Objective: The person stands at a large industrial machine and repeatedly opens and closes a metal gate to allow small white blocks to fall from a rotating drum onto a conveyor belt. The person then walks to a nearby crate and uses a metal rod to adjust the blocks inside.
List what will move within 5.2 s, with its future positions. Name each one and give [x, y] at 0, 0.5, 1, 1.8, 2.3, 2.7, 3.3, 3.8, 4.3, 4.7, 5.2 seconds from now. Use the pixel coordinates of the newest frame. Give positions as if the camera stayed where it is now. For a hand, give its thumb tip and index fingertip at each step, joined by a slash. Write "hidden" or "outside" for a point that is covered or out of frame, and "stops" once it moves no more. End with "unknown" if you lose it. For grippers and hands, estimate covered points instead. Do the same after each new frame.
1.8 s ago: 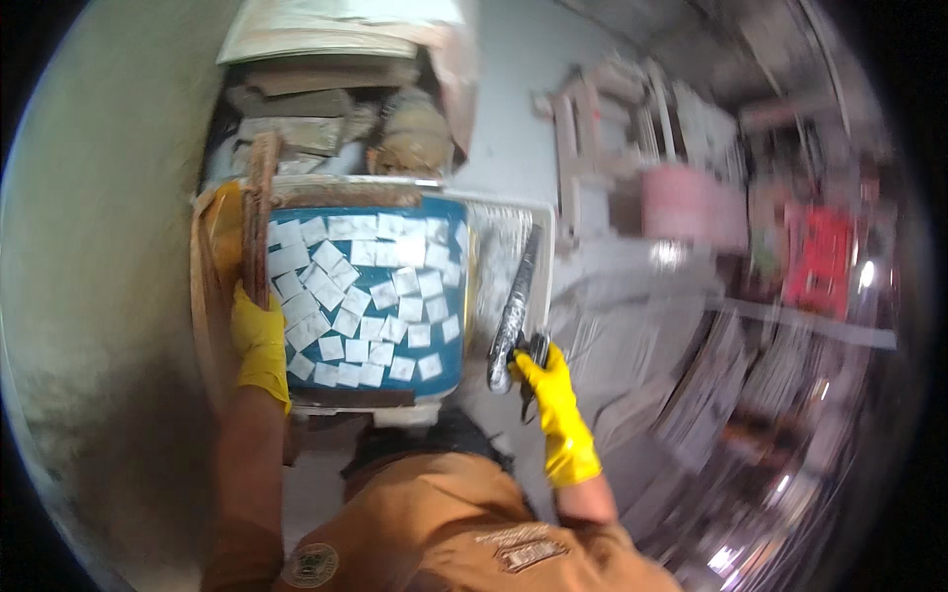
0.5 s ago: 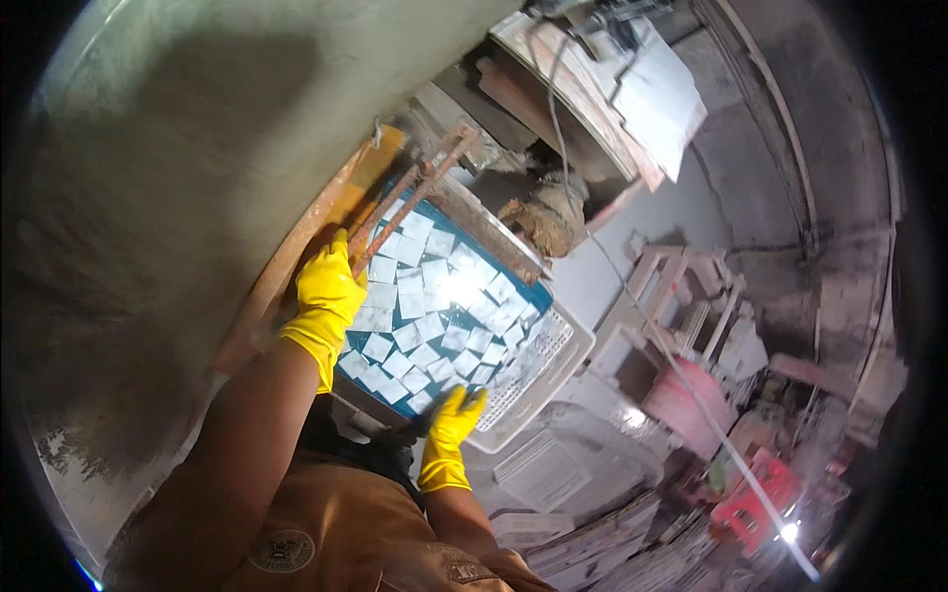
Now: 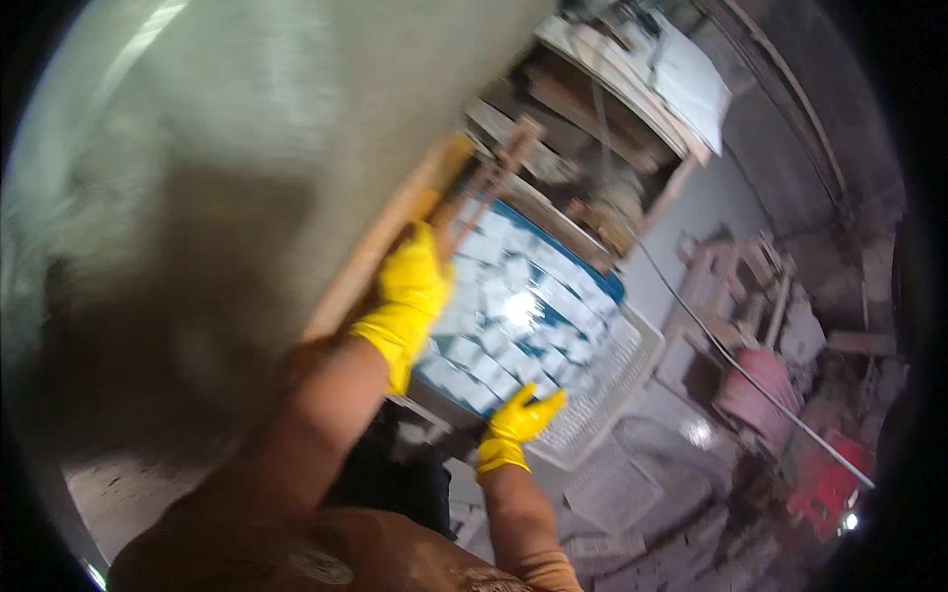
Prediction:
left hand: [447, 258]/[425, 223] [364, 476]/[367, 446] [279, 529]/[274, 523] [192, 460]/[195, 459] [131, 397]/[136, 397] [124, 366]/[129, 367] [94, 296]/[97, 297] [86, 279]/[89, 282] [74, 242]/[77, 245] [76, 206]/[78, 206] [73, 197]/[74, 201]
right hand: [530, 383]/[562, 389] [553, 358]/[579, 365] [406, 415]/[407, 406] [131, 256]/[122, 229] [102, 192]/[98, 167] [94, 172]/[99, 158] [92, 151]/[95, 146] [78, 130]/[79, 119] [88, 103]/[92, 103] [91, 103]/[94, 106] [98, 104]/[103, 108]

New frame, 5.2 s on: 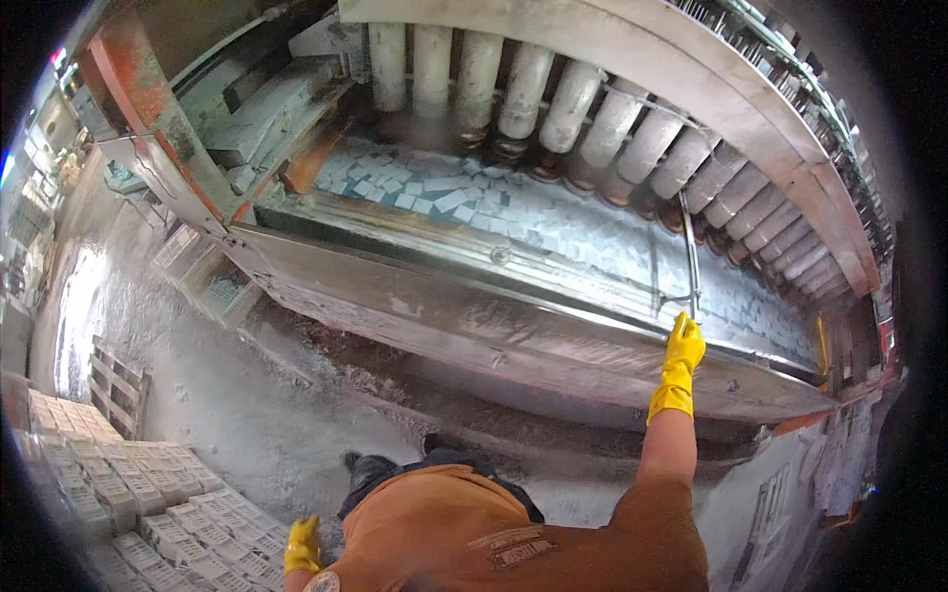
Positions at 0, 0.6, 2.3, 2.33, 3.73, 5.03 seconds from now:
left hand: [315, 514]/[316, 518] [289, 225]/[284, 200] [320, 196]/[319, 184] [320, 195]/[319, 184] [314, 208]/[311, 194] [303, 232]/[303, 218]
right hand: [679, 315]/[675, 322] [576, 261]/[578, 273] [580, 229]/[593, 240] [578, 225]/[591, 236] [585, 261]/[599, 273] [572, 296]/[586, 307]

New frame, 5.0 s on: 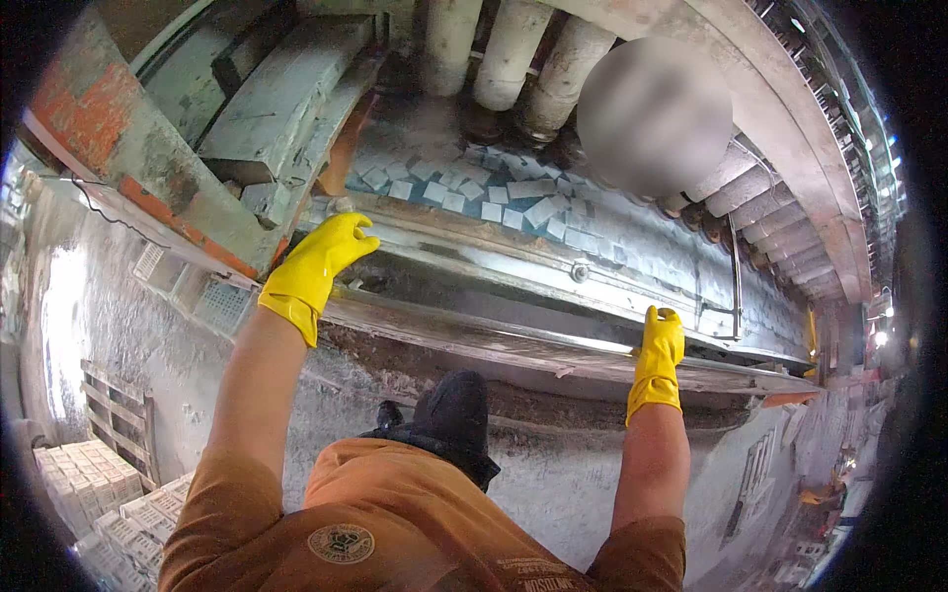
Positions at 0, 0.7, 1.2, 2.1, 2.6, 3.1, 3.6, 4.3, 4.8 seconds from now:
left hand: [374, 243]/[366, 224] [369, 245]/[360, 224] [370, 225]/[358, 207] [378, 203]/[367, 190] [384, 185]/[374, 176] [388, 177]/[378, 168] [388, 189]/[376, 179] [384, 206]/[371, 193] [384, 215]/[373, 199]
right hand: [651, 304]/[657, 312] [651, 307]/[658, 315] [653, 289]/[662, 295] [657, 264]/[663, 273] [656, 246]/[665, 254] [657, 239]/[664, 246] [659, 259]/[667, 266] [659, 280]/[667, 284] [662, 290]/[668, 297]

